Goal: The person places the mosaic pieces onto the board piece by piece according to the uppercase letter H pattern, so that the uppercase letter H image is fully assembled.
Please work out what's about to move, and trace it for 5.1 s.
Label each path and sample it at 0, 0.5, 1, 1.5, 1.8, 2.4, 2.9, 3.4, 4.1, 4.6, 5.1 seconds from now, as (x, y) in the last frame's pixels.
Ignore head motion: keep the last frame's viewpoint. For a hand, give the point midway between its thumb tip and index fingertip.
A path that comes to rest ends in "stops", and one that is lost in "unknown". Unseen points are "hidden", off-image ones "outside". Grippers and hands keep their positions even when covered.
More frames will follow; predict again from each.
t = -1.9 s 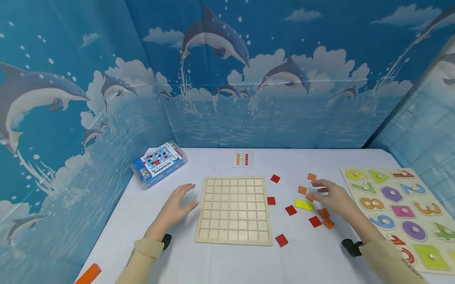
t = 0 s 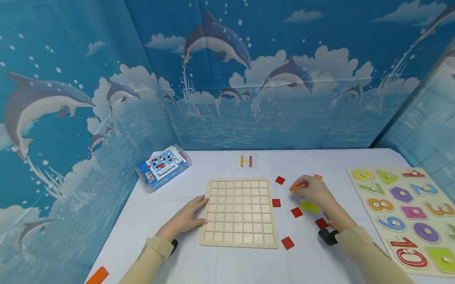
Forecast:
orange square tile: (294, 188) (231, 185) (224, 189) stops
right hand: (300, 190) (238, 185) (230, 188) (229, 190) (229, 190) (250, 182) (325, 201) (347, 217) (343, 220) (344, 226) (339, 226)

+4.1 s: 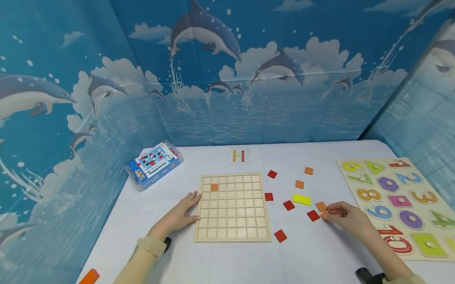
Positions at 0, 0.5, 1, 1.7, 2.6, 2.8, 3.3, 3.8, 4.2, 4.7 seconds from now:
orange square tile: (325, 215) (325, 216) (323, 216) (254, 197) (214, 188) (213, 190) (212, 194) stops
right hand: (333, 212) (334, 217) (329, 218) (261, 196) (221, 186) (220, 188) (220, 192) (224, 193) (251, 193) (306, 194)

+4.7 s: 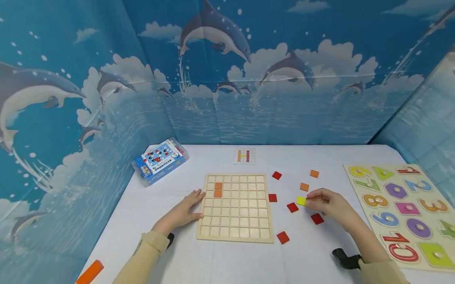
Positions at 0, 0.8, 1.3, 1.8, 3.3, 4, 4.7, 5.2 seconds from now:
orange square tile: (326, 211) (326, 211) (326, 210) (326, 208) (270, 201) (225, 202) (217, 202) (216, 201)
right hand: (312, 199) (335, 201) (332, 205) (332, 208) (276, 201) (232, 201) (224, 201) (226, 201)

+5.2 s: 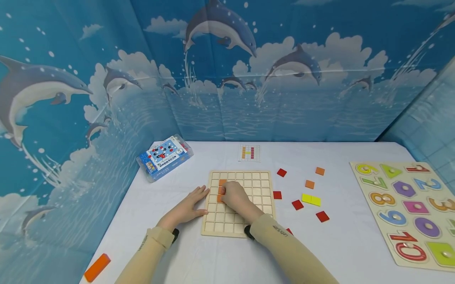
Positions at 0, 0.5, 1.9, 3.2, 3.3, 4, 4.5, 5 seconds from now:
orange square tile: (309, 184) (309, 184) (309, 184) (310, 184) (307, 182) (251, 201) (225, 207) (220, 208)
right hand: (230, 198) (232, 197) (318, 177) (319, 184) (316, 182) (259, 199) (232, 206) (229, 207)

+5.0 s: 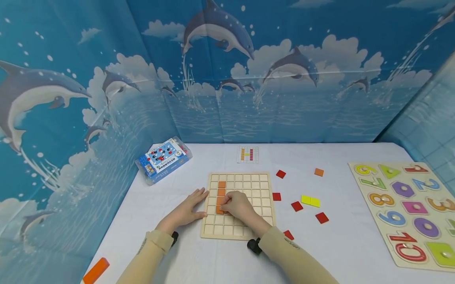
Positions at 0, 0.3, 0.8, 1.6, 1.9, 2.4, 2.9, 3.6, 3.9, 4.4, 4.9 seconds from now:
orange square tile: (318, 172) (318, 172) (318, 172) (318, 172) (318, 172) (318, 172) (318, 172) (317, 176) (312, 178) (274, 188) (235, 211)
right hand: (228, 208) (227, 208) (227, 209) (272, 173) (304, 165) (326, 164) (326, 167) (325, 176) (318, 177) (280, 186) (241, 209)

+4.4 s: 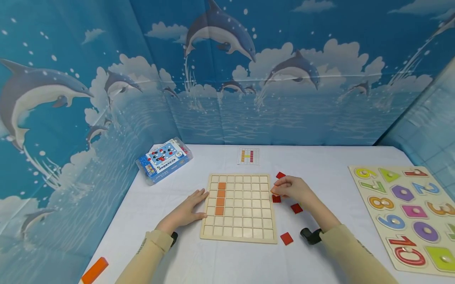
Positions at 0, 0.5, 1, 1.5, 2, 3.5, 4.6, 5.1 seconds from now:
orange square tile: (274, 190) (235, 212) (221, 219) stops
right hand: (280, 188) (240, 211) (227, 217) (225, 219) (226, 220) (317, 192) (320, 201) (323, 205)

